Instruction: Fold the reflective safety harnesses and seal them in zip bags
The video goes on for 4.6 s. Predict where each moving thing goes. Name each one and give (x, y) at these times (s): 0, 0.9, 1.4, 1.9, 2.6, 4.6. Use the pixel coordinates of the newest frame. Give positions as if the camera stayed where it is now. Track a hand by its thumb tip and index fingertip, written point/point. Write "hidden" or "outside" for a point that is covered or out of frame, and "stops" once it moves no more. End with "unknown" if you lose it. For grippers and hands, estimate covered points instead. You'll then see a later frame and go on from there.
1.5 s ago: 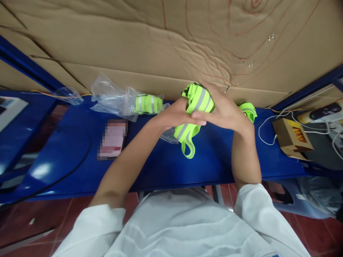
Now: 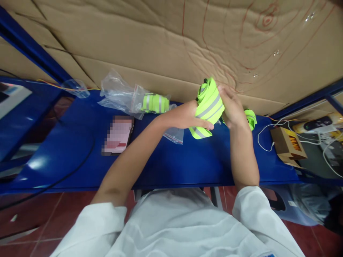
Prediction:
neon reflective harness, rolled: (208, 106) (206, 106) (240, 82) (245, 77) (241, 84) (219, 82)
left hand: (213, 129)/(213, 116) (209, 127)/(210, 113) (216, 120)/(214, 103) (212, 97)/(205, 91) (220, 110)/(215, 106) unknown

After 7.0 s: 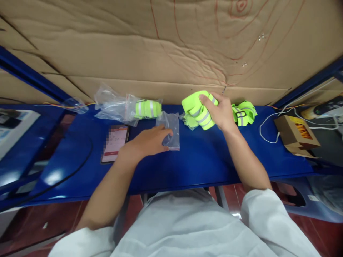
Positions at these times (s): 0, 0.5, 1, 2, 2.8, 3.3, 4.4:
neon reflective harness, rolled: (199, 109) (202, 133) (200, 138) (192, 148) (188, 145) (190, 140) (185, 143)
clear zip bag: (169, 131) (166, 152) (173, 145) (163, 150) (161, 145) (163, 137) (159, 138)
left hand: (169, 143)/(172, 135) (154, 163)/(186, 148) (179, 152)/(181, 127) (189, 158)/(187, 136) (185, 153)/(186, 133) (181, 148)/(191, 131) (184, 145)/(193, 134)
right hand: (199, 95)/(199, 100) (201, 123)/(201, 124) (197, 128)/(199, 130) (185, 143)/(192, 137) (183, 142)/(187, 137) (189, 131)/(191, 128) (186, 147)/(188, 133)

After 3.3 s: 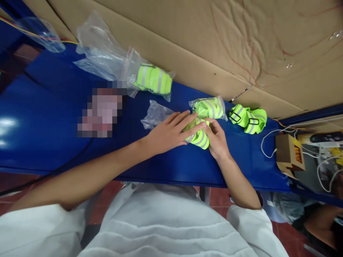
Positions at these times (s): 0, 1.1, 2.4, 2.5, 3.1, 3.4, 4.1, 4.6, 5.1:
neon reflective harness, rolled: (197, 134) (193, 138) (186, 139) (180, 133) (178, 130) (181, 129) (177, 125) (179, 170) (178, 167)
clear zip bag: (163, 120) (160, 121) (170, 129) (171, 128) (175, 127) (180, 128) (177, 124) (179, 167) (178, 164)
left hand: (183, 140)/(202, 125) (190, 138)/(206, 130) (199, 152)/(205, 126) (198, 151)/(208, 129) (188, 148)/(203, 125) (180, 141)/(189, 118) (181, 136)/(185, 115) (184, 128)/(176, 123) (176, 144)/(172, 145)
right hand: (201, 125)/(201, 122) (194, 143)/(200, 127) (194, 146)/(193, 140) (193, 153)/(187, 149) (189, 145)/(187, 142) (193, 134)/(188, 129) (187, 141)/(184, 134) (189, 142)/(184, 140) (192, 145)/(192, 144)

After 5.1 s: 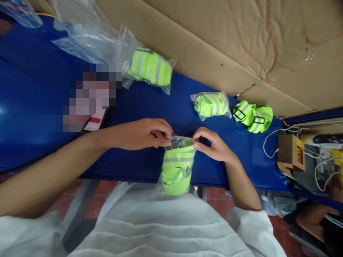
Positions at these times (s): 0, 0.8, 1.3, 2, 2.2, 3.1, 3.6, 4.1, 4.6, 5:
neon reflective harness, rolled: (177, 168) (172, 159) (172, 155) (173, 153) (172, 156) (173, 151) (174, 153) (176, 156) (178, 159) (180, 163)
clear zip bag: (177, 165) (173, 155) (173, 150) (174, 149) (172, 151) (174, 146) (175, 147) (176, 151) (178, 154) (180, 158)
left hand: (175, 144)/(171, 144) (188, 125)/(182, 127) (188, 125)/(184, 122) (184, 121)/(180, 113) (191, 133)/(187, 130) (186, 126)/(185, 131) (187, 127)/(187, 133) (189, 130)/(189, 135) (193, 135)/(192, 139) (192, 140)/(190, 127)
right hand: (192, 144)/(193, 143) (187, 161)/(176, 142) (192, 150)/(192, 132) (197, 145)/(192, 144) (198, 145)/(193, 144) (201, 139)/(201, 141) (200, 139)/(202, 142) (197, 139)/(198, 142) (194, 140)/(195, 143) (193, 140)/(193, 142)

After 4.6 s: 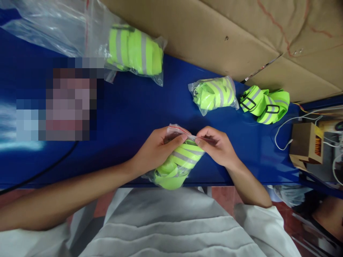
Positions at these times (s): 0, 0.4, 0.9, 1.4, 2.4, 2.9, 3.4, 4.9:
neon reflective harness, rolled: (176, 163) (179, 167) (182, 170) (182, 175) (182, 177) (183, 168) (182, 170) (120, 75)
clear zip bag: (176, 158) (179, 161) (181, 165) (182, 170) (182, 172) (183, 164) (182, 165) (120, 71)
left hand: (192, 135)/(192, 139) (192, 141)/(190, 124) (197, 151)/(191, 125) (196, 159)/(194, 128) (197, 158)/(195, 129) (189, 139)/(190, 139) (188, 138)/(187, 140) outside
right hand: (194, 140)/(196, 143) (193, 141)/(194, 141) (191, 145)/(192, 145) (190, 152)/(194, 151) (189, 148)/(190, 150) (195, 146)/(194, 144) (193, 145)/(194, 146) (235, 108)/(224, 110)

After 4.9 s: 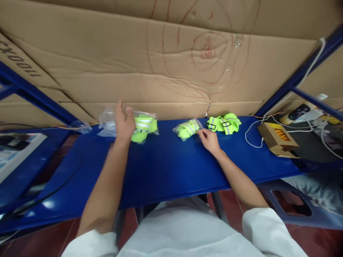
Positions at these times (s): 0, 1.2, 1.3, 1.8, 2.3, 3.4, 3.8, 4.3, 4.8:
neon reflective harness, rolled: (139, 136) (149, 134) (142, 135) (142, 135) (144, 134) (145, 138) stops
clear zip bag: (139, 134) (149, 132) (142, 133) (142, 133) (143, 133) (144, 136) stops
bagged neon harness: (188, 129) (171, 127) stops
neon harness with black buckles: (221, 125) (222, 124) (220, 125) (221, 125) (225, 122) (182, 146) (181, 148) (180, 149) (178, 152)
left hand: (135, 109)/(129, 104) (158, 132)/(153, 122) (162, 136)/(159, 126) (168, 142)/(170, 136) (154, 134)/(155, 130) (178, 157)/(179, 142) (170, 155)/(174, 148) (170, 149)/(172, 141) (171, 152)/(168, 147)
right hand: (199, 131)/(197, 135) (206, 124)/(207, 117) (215, 125)/(219, 118) (213, 128)/(215, 119) (222, 124)/(222, 126) (185, 151)/(180, 151) (185, 152)/(181, 142) (189, 151)/(183, 151) (192, 147)/(185, 137)

